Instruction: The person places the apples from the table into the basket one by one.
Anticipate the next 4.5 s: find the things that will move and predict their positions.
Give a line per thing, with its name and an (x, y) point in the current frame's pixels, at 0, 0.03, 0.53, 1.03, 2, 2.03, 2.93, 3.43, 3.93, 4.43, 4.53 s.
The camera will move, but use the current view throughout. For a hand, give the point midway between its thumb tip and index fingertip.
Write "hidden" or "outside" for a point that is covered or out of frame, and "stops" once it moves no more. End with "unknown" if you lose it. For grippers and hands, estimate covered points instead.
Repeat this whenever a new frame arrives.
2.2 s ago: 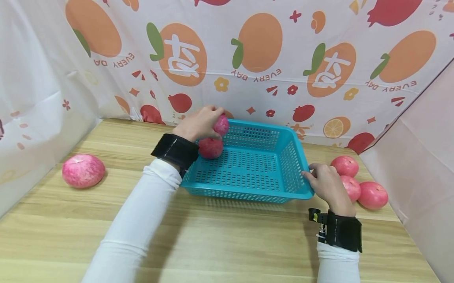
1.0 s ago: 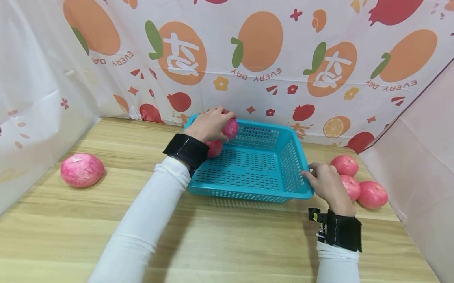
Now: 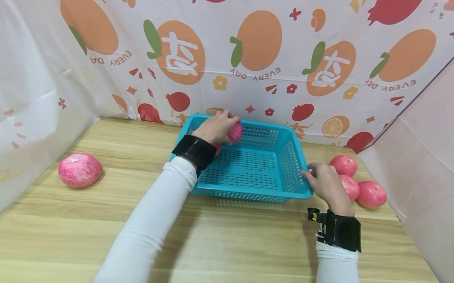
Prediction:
mottled pink-purple apple: (233, 133) (233, 133) (234, 136) (235, 139) (236, 144) (236, 144) (235, 148) stops
left hand: (225, 132) (225, 132) (226, 136) (228, 137) (229, 141) (229, 141) (228, 146) (229, 146) (229, 145) (233, 140) (233, 138)

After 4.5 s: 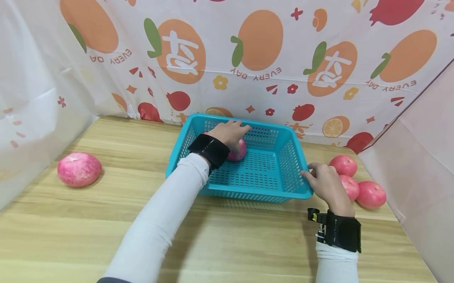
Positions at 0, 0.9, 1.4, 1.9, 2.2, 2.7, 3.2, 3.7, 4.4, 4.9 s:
left hand: (233, 138) (222, 135) (211, 133) (203, 129) (200, 127) (193, 125) (187, 124) (181, 127) (174, 128) (166, 130)

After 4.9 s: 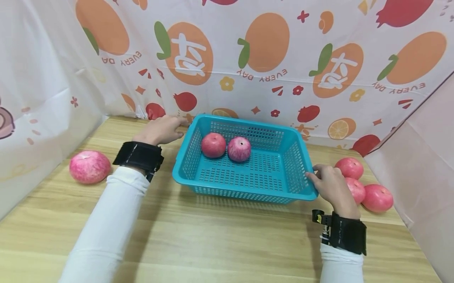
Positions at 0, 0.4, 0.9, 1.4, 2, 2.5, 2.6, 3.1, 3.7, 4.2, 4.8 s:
mottled pink and white apple: (90, 167) (90, 167) (90, 167) (90, 167) (90, 167) (90, 167) (90, 167) (90, 167) (90, 167) (95, 167) (105, 161)
left hand: (173, 130) (166, 130) (152, 133) (140, 135) (121, 140) (112, 145) (111, 146) (104, 151) (100, 157) (98, 161) (107, 157)

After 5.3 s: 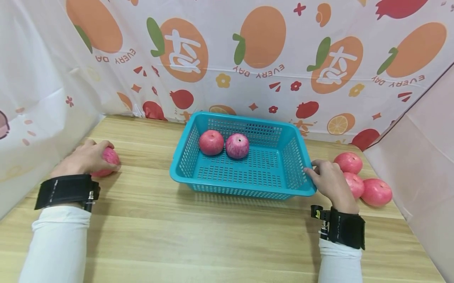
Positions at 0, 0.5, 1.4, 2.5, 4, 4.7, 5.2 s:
mottled pink and white apple: (101, 161) (107, 152) (119, 142) (137, 129) (158, 121) (170, 116) (181, 115)
left hand: (103, 158) (109, 148) (117, 137) (133, 124) (153, 116) (166, 110) (178, 111)

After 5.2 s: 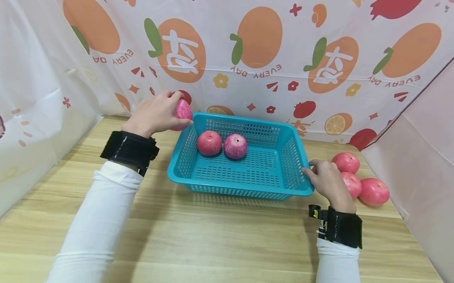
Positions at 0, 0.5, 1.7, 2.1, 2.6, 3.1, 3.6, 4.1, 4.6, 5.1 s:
mottled pink and white apple: (179, 115) (191, 114) (213, 115) (219, 116) (228, 118) (239, 121) (248, 125) (255, 128) (262, 130) (265, 133)
left hand: (175, 111) (186, 112) (209, 115) (215, 115) (225, 117) (237, 120) (246, 123) (251, 126) (258, 129) (261, 132)

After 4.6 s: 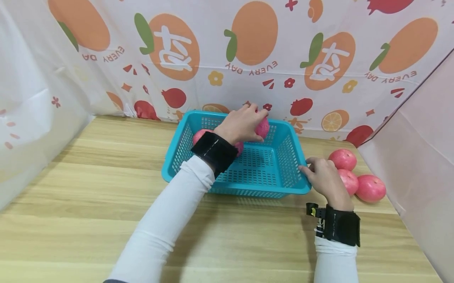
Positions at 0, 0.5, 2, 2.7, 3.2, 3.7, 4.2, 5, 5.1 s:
mottled pink and white apple: (258, 129) (262, 132) (259, 138) (258, 141) (257, 146) (257, 148) stops
left hand: (254, 127) (258, 130) (254, 139) (253, 140) (252, 144) (250, 149) stops

